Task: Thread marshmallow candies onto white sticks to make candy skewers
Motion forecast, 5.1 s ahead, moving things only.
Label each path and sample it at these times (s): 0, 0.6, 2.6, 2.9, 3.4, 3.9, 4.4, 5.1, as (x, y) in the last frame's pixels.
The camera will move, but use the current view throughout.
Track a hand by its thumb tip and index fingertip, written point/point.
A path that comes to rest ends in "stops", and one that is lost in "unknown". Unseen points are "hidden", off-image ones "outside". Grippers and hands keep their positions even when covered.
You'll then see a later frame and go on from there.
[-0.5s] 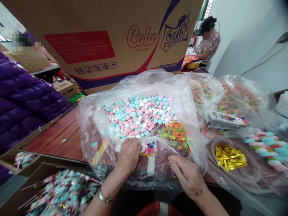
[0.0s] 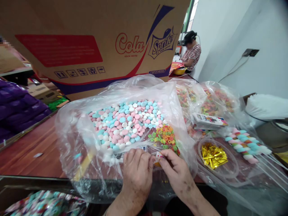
clear printed candy wrapper: (153, 158) (161, 162) hidden (157, 156) (155, 162) (155, 166) (153, 172) (154, 174)
mostly blue marshmallow skewer: hidden hidden (253, 139) (262, 132) (188, 154) (184, 162) (181, 167) (174, 169)
left hand: (150, 158)/(151, 160) (158, 169)/(156, 172) unknown
right hand: (160, 159)/(157, 160) (167, 158)/(168, 165) (271, 153)/(267, 158) outside/(286, 156) (227, 162)/(216, 156) (222, 163)/(210, 159) (210, 160)/(201, 159) (198, 161)/(194, 164)

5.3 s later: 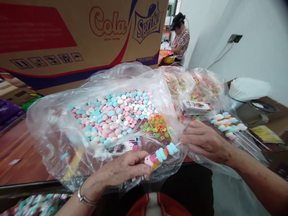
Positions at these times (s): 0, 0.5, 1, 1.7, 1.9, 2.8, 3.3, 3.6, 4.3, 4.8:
clear printed candy wrapper: (145, 165) (146, 168) (153, 183) (152, 175) (150, 180) (147, 168) (142, 172) (140, 182) (140, 180) (157, 165)
mostly blue marshmallow skewer: (161, 155) (159, 156) (157, 175) (153, 174) (150, 179) (147, 168) (143, 172) (140, 181) (141, 179) (157, 165)
left hand: (152, 170)/(152, 175) (160, 170)/(157, 165) (170, 176)/(168, 166) (168, 182)/(163, 169) (165, 168)/(164, 167) (148, 145)/(150, 154) (149, 154)/(148, 161) (149, 158)/(154, 165) (156, 160)/(152, 172) (162, 167)/(162, 170)
right hand: (185, 143)/(181, 145) (180, 144)/(180, 147) (164, 158)/(168, 160) (161, 162)/(168, 164) (159, 161)/(165, 163) (150, 159)/(153, 149) (151, 160)/(149, 153) (152, 158)/(149, 163) (160, 164)/(149, 154) (160, 166)/(164, 166)

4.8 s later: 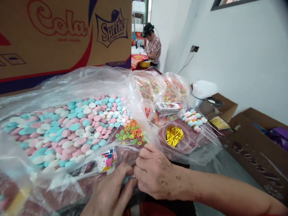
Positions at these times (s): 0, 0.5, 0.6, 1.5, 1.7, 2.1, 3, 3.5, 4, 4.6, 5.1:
clear printed candy wrapper: (130, 180) (121, 181) (123, 181) (125, 185) (133, 183) (127, 183) (118, 199) (103, 180) (84, 157) (97, 167) outside
mostly blue marshmallow skewer: (130, 180) (121, 181) (123, 181) (125, 185) (133, 183) (127, 183) (122, 195) (105, 179) (85, 159) (99, 167) outside
gold twist tie: hidden hidden hidden (166, 127) (145, 155) (132, 160) hidden hidden hidden hidden hidden
left hand: (136, 180)/(136, 184) (126, 168)/(126, 180) (128, 168)/(128, 180) (135, 162)/(136, 173) (139, 161)/(140, 171) (134, 160)/(130, 164) (140, 185)/(142, 184) (131, 167)/(135, 167) (52, 152)/(91, 163) (78, 170)/(101, 192) (35, 198)/(34, 197)
right hand: (134, 180)/(138, 178) (172, 135)/(172, 139) (172, 136)/(172, 139) (169, 128)/(166, 130) (151, 144)/(150, 148) (137, 160)/(137, 169) (138, 183)/(135, 184) (135, 160)/(134, 163) (118, 161)/(115, 172) (114, 169)/(107, 180) outside

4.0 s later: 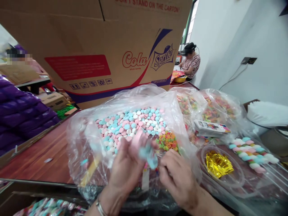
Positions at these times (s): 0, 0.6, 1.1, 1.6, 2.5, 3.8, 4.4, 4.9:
clear printed candy wrapper: (144, 149) (150, 160) (109, 158) hidden hidden hidden hidden hidden
mostly blue marshmallow skewer: (144, 150) (151, 160) (109, 160) hidden hidden hidden hidden hidden
clear printed candy wrapper: hidden hidden (136, 165) (136, 165) (138, 164) (164, 164) (168, 162) (162, 163)
left hand: (131, 138)/(150, 154) (140, 156)/(155, 180) (124, 163)/(117, 163) (94, 184)/(93, 181) (132, 158)/(134, 166) (162, 162)/(158, 174) (160, 163)/(161, 173) unknown
right hand: (164, 162)/(161, 170) (161, 167)/(157, 174) (137, 203)/(135, 214) (165, 179)/(162, 187) (161, 174)/(158, 176) (169, 155)/(178, 167) (171, 172)/(171, 157) (267, 164)/(264, 165)

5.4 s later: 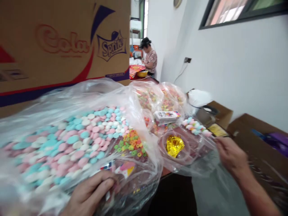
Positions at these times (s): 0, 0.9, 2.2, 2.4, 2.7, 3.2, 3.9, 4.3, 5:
clear printed candy wrapper: (119, 175) (119, 182) (122, 188) (122, 189) (120, 190) (118, 195) (114, 195) (106, 202) (109, 196)
pastel marshmallow skewer: (198, 128) (154, 158) (150, 167) (149, 169) (149, 167) (149, 175) (146, 177) (151, 164) (147, 166)
left hand: (113, 180)/(115, 191) (114, 185)/(114, 199) (119, 188)/(112, 203) (118, 189)/(112, 204) (116, 189)/(113, 203) (115, 194)/(117, 201) (112, 194)/(115, 202) (105, 196)/(110, 203) (107, 192)/(111, 199)
right hand: (216, 142)/(212, 142) (181, 156)/(172, 153) (172, 155)/(168, 157) (172, 155)/(168, 158) (171, 155)/(167, 158) (172, 159)/(167, 162) (172, 161)/(164, 162) (179, 153)/(169, 153) (174, 154)/(164, 156)

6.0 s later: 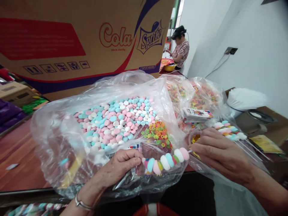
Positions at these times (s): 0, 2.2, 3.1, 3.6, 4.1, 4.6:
clear printed candy wrapper: (142, 164) (155, 188) (155, 191) (149, 182) (156, 190) (159, 179)
pastel marshmallow skewer: (168, 161) (170, 166) (168, 174) (163, 171) (162, 182) (161, 177)
left hand: (143, 159)/(142, 167) (175, 193)/(172, 170) (172, 197)/(166, 188) (165, 188)/(157, 182) (173, 200)/(167, 186) (172, 195)/(166, 183)
right hand: (199, 153)/(189, 151) (193, 150)/(190, 154) (186, 159)/(191, 163) (186, 159)/(190, 164) (181, 168)/(187, 173) (178, 165)/(182, 169)

